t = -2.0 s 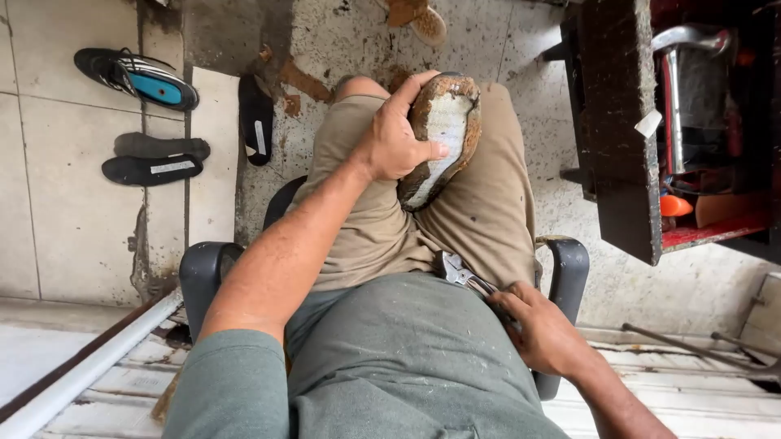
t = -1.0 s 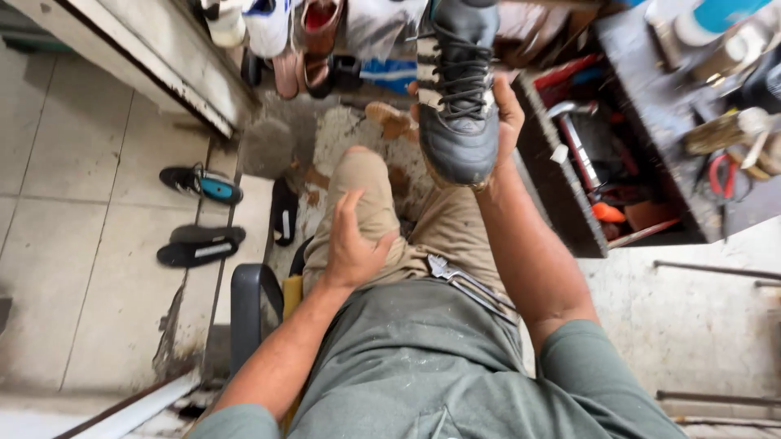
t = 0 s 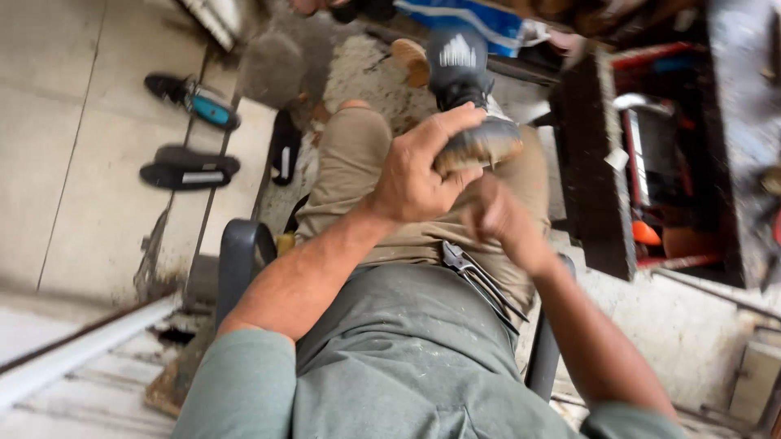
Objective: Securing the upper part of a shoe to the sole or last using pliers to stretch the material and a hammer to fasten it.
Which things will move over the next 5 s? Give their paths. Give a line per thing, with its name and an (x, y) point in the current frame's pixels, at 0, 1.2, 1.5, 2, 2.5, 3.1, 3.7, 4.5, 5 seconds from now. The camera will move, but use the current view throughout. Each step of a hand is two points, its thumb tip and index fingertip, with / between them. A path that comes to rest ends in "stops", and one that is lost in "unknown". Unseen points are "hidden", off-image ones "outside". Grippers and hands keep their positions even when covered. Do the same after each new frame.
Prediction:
black soccer shoe with sole removed: (470, 116) (417, 138) (414, 144) (400, 151) (415, 138) (418, 144) (427, 153) (427, 150) (417, 152)
metal lasting pliers: (478, 278) (443, 185) (421, 170) (424, 159) (435, 164) (421, 175) (418, 178) (492, 125) (463, 120)
left hand: (487, 168)/(483, 116) (394, 135)/(393, 102) (391, 139)/(389, 119) (392, 179)/(374, 140) (392, 140)/(404, 129) (388, 133)/(399, 125) (390, 133)/(398, 123) (407, 130)/(386, 109) (391, 140)/(377, 116)
right hand: (500, 196)/(475, 186) (452, 236)/(449, 197) (437, 218)/(431, 173) (450, 187)/(440, 149) (449, 191)/(445, 166) (432, 209)/(423, 179) (423, 211)/(417, 183) (472, 169)/(469, 144) (453, 154)/(466, 143)

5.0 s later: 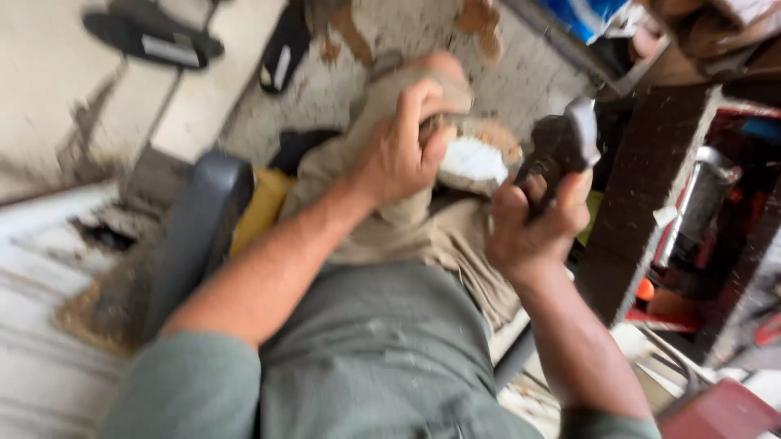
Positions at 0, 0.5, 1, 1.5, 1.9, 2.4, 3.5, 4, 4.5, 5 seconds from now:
black soccer shoe with sole removed: (471, 156) (465, 154) (454, 155) (467, 155) (451, 152) (479, 213) (500, 217) (499, 210) (509, 204) (527, 160)
metal lasting pliers: (561, 156) (538, 150) (471, 144) (541, 121) (460, 130) (562, 277) (541, 253) (625, 304) (564, 266) (604, 270)
left hand: (445, 129)/(438, 91) (435, 124)/(441, 88) (449, 146)/(425, 88) (447, 142)/(425, 81) (453, 139)/(422, 67) (535, 207)/(587, 161) (496, 256)/(519, 184) (497, 248)/(521, 173) (506, 249)/(522, 178) (543, 180)/(535, 90)
right hand: (518, 180)/(538, 173) (504, 185)/(517, 164) (472, 195)/(483, 146) (522, 176)/(558, 132) (482, 171)/(465, 129) (527, 306)/(572, 275) (520, 291)/(532, 252) (569, 316)/(628, 335) (537, 296)/(562, 274) (561, 287)/(575, 246)

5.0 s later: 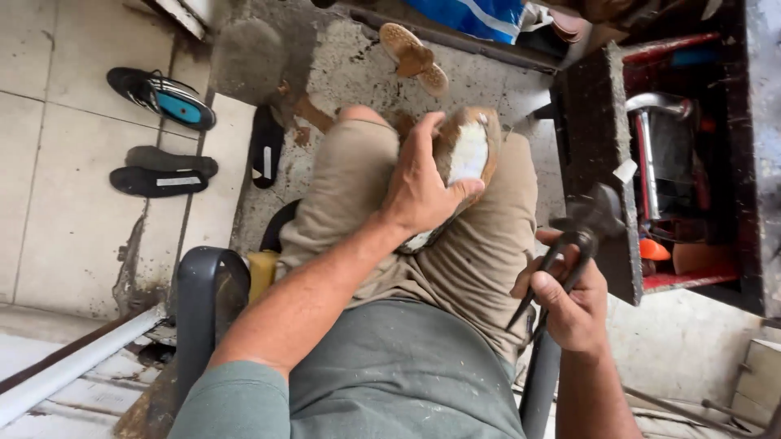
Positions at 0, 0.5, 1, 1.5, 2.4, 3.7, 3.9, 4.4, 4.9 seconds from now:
black soccer shoe with sole removed: (458, 171) (455, 172) (463, 192) (483, 178) (483, 175) (471, 218) (469, 225) (475, 188) (471, 175)
metal lasting pliers: (574, 246) (505, 201) (530, 191) (529, 197) (517, 218) (518, 230) (549, 287) (565, 181) (551, 160)
left hand: (481, 183)/(438, 112) (469, 124)/(481, 128) (488, 169)/(495, 97) (475, 194)/(486, 99) (503, 205)/(521, 147) (514, 200)/(523, 179) (503, 201)/(508, 179) (489, 180)/(479, 158) (485, 164)/(476, 141)
right hand: (538, 276)/(539, 232) (496, 240)/(489, 217) (579, 241)/(542, 186) (583, 249)/(539, 175) (518, 233)/(518, 205) (521, 249)/(518, 222) (555, 313)/(545, 318) (557, 220)/(587, 157) (536, 201)/(566, 158)

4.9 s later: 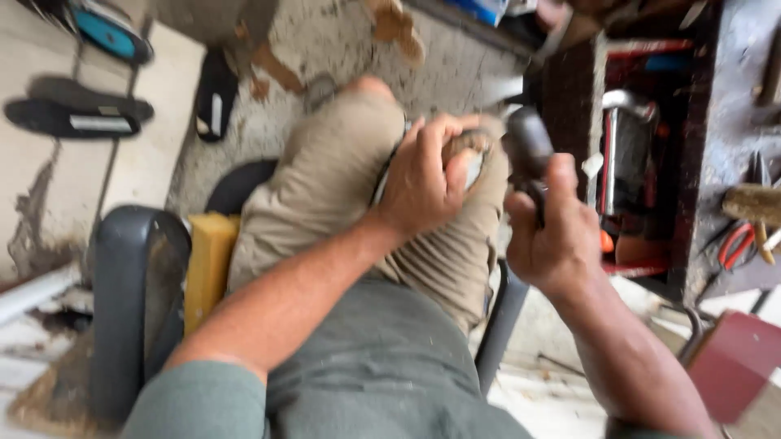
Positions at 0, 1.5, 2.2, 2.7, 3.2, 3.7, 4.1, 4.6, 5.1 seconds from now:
black soccer shoe with sole removed: (454, 165) (454, 174) (429, 189) (422, 188) (433, 195) (448, 177) (441, 183) (441, 186) (410, 193)
metal lasting pliers: (531, 159) (506, 134) (473, 173) (479, 176) (482, 185) (569, 201) (476, 136) (469, 161) (637, 266)
left hand: (471, 155)/(463, 129) (451, 151)/(446, 115) (486, 134)/(486, 130) (482, 129)/(480, 133) (481, 146)/(496, 127) (461, 129)/(460, 110) (460, 148)/(462, 125) (453, 198)/(455, 120) (406, 233)/(438, 158)
right hand: (512, 199)/(544, 158) (508, 183)/(523, 129) (518, 227)/(483, 161) (493, 200)/(486, 160) (491, 202)/(484, 165) (557, 230)/(601, 175) (494, 188)/(490, 129) (484, 204)/(484, 159) (603, 287)/(684, 259)

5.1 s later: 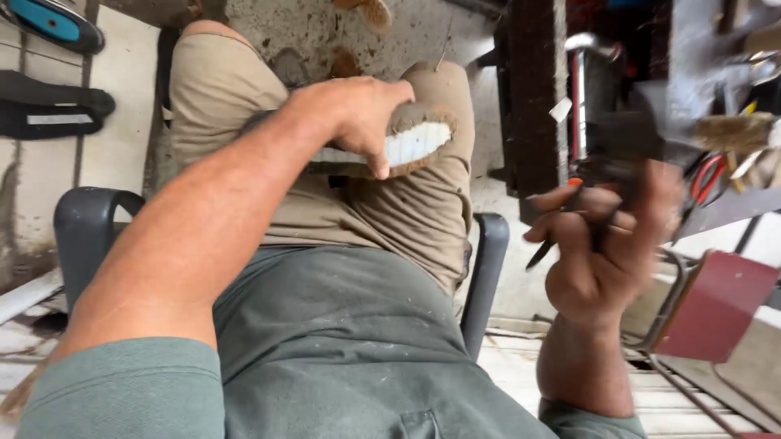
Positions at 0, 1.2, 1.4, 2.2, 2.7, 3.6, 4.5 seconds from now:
black soccer shoe with sole removed: (378, 144) (386, 135) (384, 137) (379, 113) (379, 115) (385, 134) (386, 136)
metal lasting pliers: (604, 183) (539, 132) (487, 145) hidden hidden (604, 183) (604, 183)
chrome claw hammer: (581, 91) (581, 91) (581, 91) (579, 89) (621, 105) hidden (484, 167)
left hand: (379, 185)/(404, 106) (382, 172)/(402, 97) (390, 171)/(407, 91) (405, 116)/(428, 103) (402, 156)/(428, 89) (392, 162)/(401, 101) (396, 168)/(407, 103)
right hand: (572, 207)/(643, 161) (503, 182)/(546, 146) (482, 190)/(496, 140) (562, 93)/(577, 101) (609, 124)/(623, 124) outside/(780, 187) (467, 177)/(467, 188)

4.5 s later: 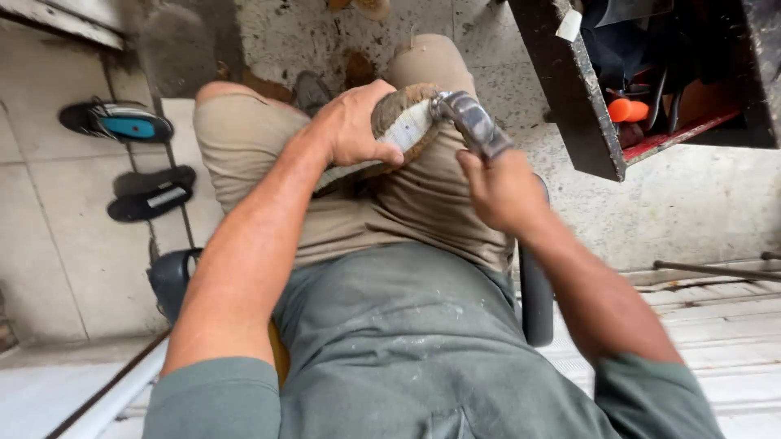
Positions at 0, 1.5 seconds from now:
chrome claw hammer: (482, 140) (459, 137)
left hand: (401, 165)/(397, 96) (398, 147)/(383, 76)
right hand: (470, 155)/(478, 164) (451, 155)/(463, 158)

